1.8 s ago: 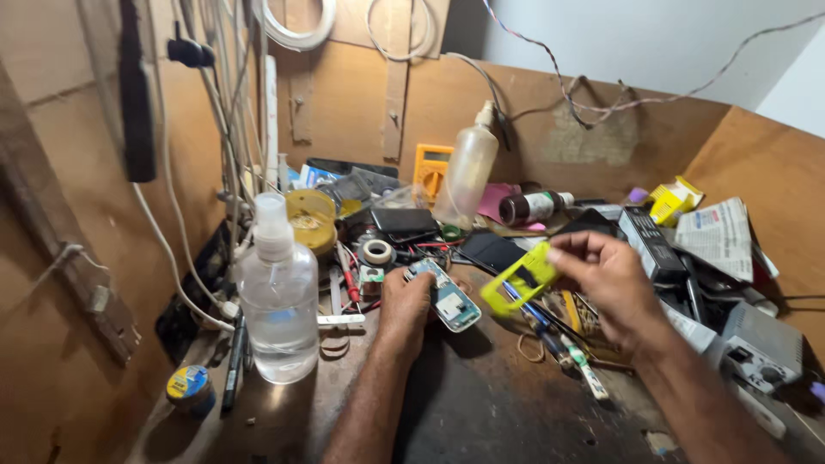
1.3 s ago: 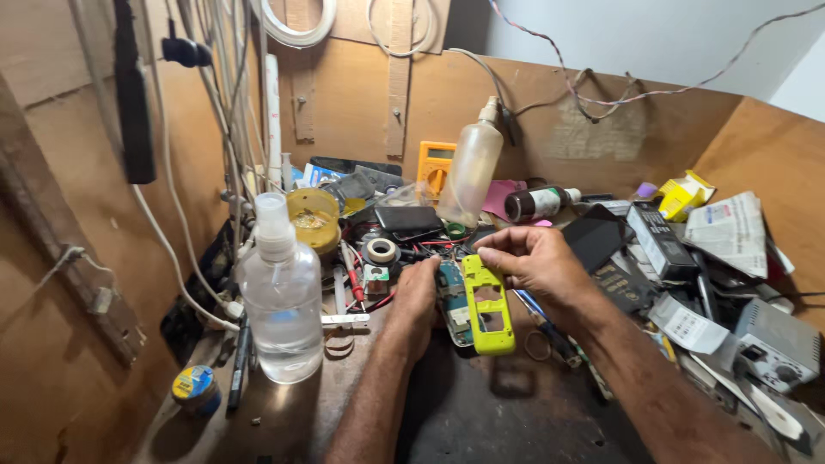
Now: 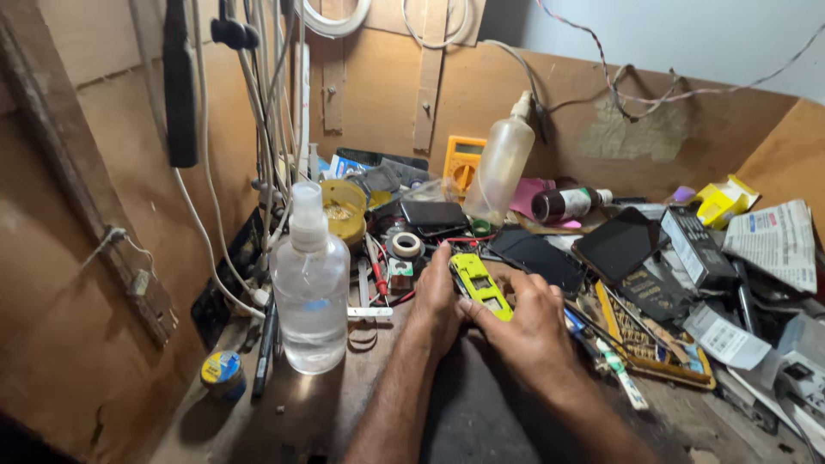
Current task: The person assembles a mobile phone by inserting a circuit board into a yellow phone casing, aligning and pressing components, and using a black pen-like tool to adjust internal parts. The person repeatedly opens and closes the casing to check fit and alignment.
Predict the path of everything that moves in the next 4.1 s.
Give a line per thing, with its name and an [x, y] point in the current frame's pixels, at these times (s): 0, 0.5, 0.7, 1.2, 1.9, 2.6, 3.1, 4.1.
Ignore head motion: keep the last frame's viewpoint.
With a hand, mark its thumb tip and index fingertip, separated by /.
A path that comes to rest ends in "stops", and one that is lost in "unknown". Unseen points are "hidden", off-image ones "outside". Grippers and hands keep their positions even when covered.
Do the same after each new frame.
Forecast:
yellow phone casing: [481, 287] [481, 291] [480, 292] [482, 293] [485, 281] [510, 289] [500, 304] [486, 300]
phone body with circuit board: [478, 290] [480, 294] [479, 295] [482, 296] [486, 285] [512, 282] hidden hidden
left hand: [440, 244]/[470, 262] [439, 242]/[472, 262] [439, 244]/[465, 261] [467, 255]/[478, 263] [466, 252]/[470, 236] [494, 278]/[497, 261] [490, 300]/[496, 285] [466, 294]/[477, 280]
right hand: [470, 304]/[493, 274] [471, 314]/[498, 282] [467, 314]/[496, 281] [473, 321]/[500, 287] [503, 310]/[512, 307] [529, 303]/[536, 298] [501, 305]/[500, 295] [496, 290]/[498, 289]

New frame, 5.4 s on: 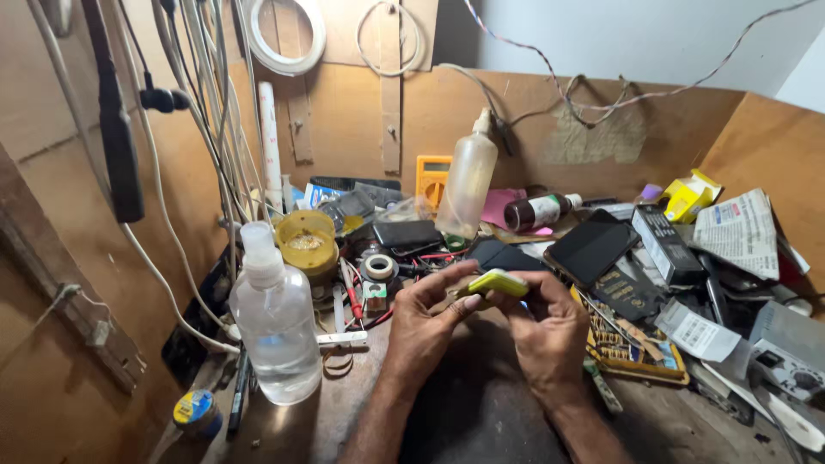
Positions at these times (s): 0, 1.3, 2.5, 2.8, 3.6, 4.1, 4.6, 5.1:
yellow phone casing: [491, 285] [471, 288] [488, 308] [486, 309] [483, 297] [487, 294] [470, 299] [447, 292]
phone body with circuit board: [495, 278] [474, 283] hidden hidden hidden hidden [471, 301] [448, 295]
left hand: [478, 299]/[477, 270] [437, 270]/[443, 263] [463, 305]/[472, 293] [457, 303]/[471, 294] [485, 297]/[483, 278] [473, 294]/[477, 287] [460, 287]/[458, 264] [441, 270]/[419, 252]
right hand: [494, 295]/[501, 281] [486, 299]/[490, 287] [488, 316]/[493, 304] [486, 315]/[493, 303] [490, 305]/[494, 288] [492, 302]/[489, 288] [488, 299]/[484, 294] [477, 302]/[484, 299]

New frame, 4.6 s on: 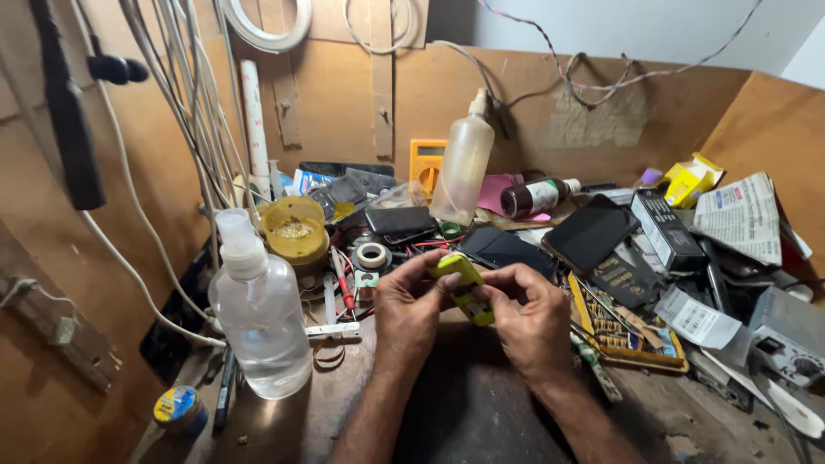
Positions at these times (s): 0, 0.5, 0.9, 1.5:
yellow phone casing: [465, 287] [442, 280] [457, 272] [462, 269]
phone body with circuit board: [467, 289] [443, 283] [457, 274] [462, 273]
left hand: [455, 275]/[453, 251] [436, 258]/[414, 240] [459, 278]/[443, 241] [484, 299]/[452, 250]
right hand: [484, 287]/[480, 282] [473, 290]/[480, 287] [476, 284]/[489, 284] [591, 270]/[580, 259]

